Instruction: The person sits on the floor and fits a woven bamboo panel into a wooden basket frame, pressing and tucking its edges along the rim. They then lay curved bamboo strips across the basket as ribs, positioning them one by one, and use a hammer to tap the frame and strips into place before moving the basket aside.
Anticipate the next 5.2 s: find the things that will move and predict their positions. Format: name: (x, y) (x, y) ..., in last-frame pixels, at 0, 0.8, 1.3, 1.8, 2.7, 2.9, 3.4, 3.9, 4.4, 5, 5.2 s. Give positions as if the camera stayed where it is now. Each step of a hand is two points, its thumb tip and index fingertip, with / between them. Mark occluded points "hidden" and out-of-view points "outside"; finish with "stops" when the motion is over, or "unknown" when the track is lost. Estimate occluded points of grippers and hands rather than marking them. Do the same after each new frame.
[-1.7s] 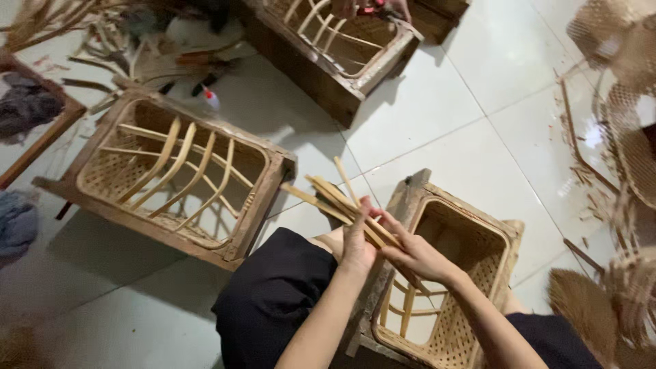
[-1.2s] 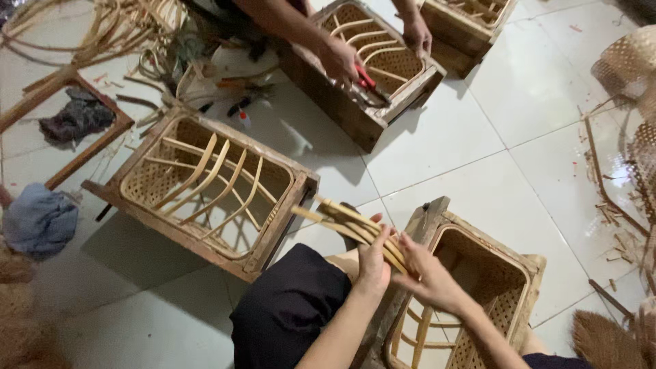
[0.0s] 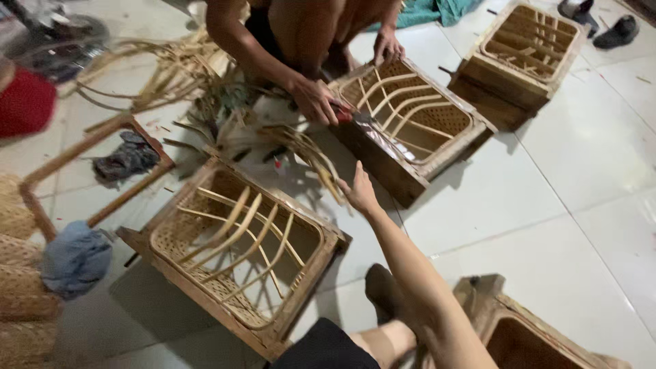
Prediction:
bundle of curved bamboo strips: (310, 154) (305, 182) stops
small bamboo offcut: hidden hidden hidden hidden hidden (497, 358) outside stops
left hand: (478, 351)/(450, 315) outside/(444, 344) outside/(441, 339) outside/(438, 340) outside/(437, 349) outside/(428, 341) outside/(428, 340) outside/(425, 343) stops
right hand: (330, 173)/(357, 146) outside outside/(479, 358) outside (466, 338)/(469, 335) outside outside outside outside outside outside

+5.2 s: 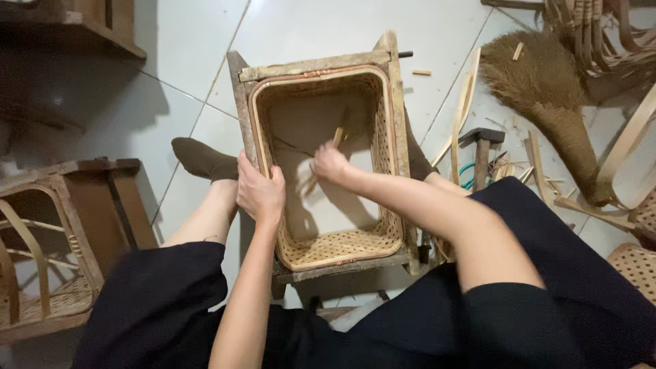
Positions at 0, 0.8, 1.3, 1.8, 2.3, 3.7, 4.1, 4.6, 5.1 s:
wooden frame with woven basket: (325, 166) (327, 168) (325, 168) (330, 167) (315, 170) (320, 199) (314, 195) (322, 192) (326, 194)
bunch of short curved bamboo ribs: (326, 159) (450, 111) (492, 128) stops
thin rectangular bamboo hoop: hidden (320, 162) (321, 164) (328, 163) (486, 36) (480, 118) stops
left hand: (272, 166)/(242, 149) (415, 234)/(379, 229) (410, 236)/(383, 227) (409, 229)/(375, 212) (326, 259)/(333, 232) (236, 111)/(226, 120) (239, 123)/(245, 133) (249, 120)/(253, 129) (255, 118)/(259, 129)
right hand: (320, 174)/(327, 164) (449, 126)/(452, 116) (362, 180)/(369, 162) (362, 64)/(353, 53) (589, 93)/(581, 87) (395, 108)/(396, 94) (368, 124)/(370, 120) (371, 115)/(366, 110) (380, 110)/(384, 89)

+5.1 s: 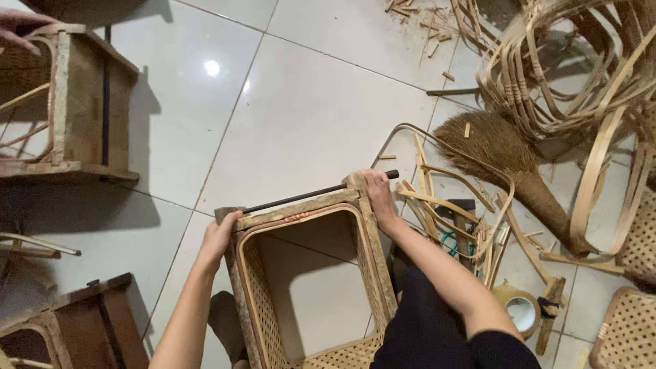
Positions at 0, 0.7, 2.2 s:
wooden frame with woven basket: (308, 285) (312, 287) (294, 273)
left hand: (237, 212)/(243, 219) (239, 207)/(225, 203) (217, 212)/(198, 205)
right hand: (353, 191)/(353, 172) (355, 182)/(349, 159) (353, 173)/(347, 168)

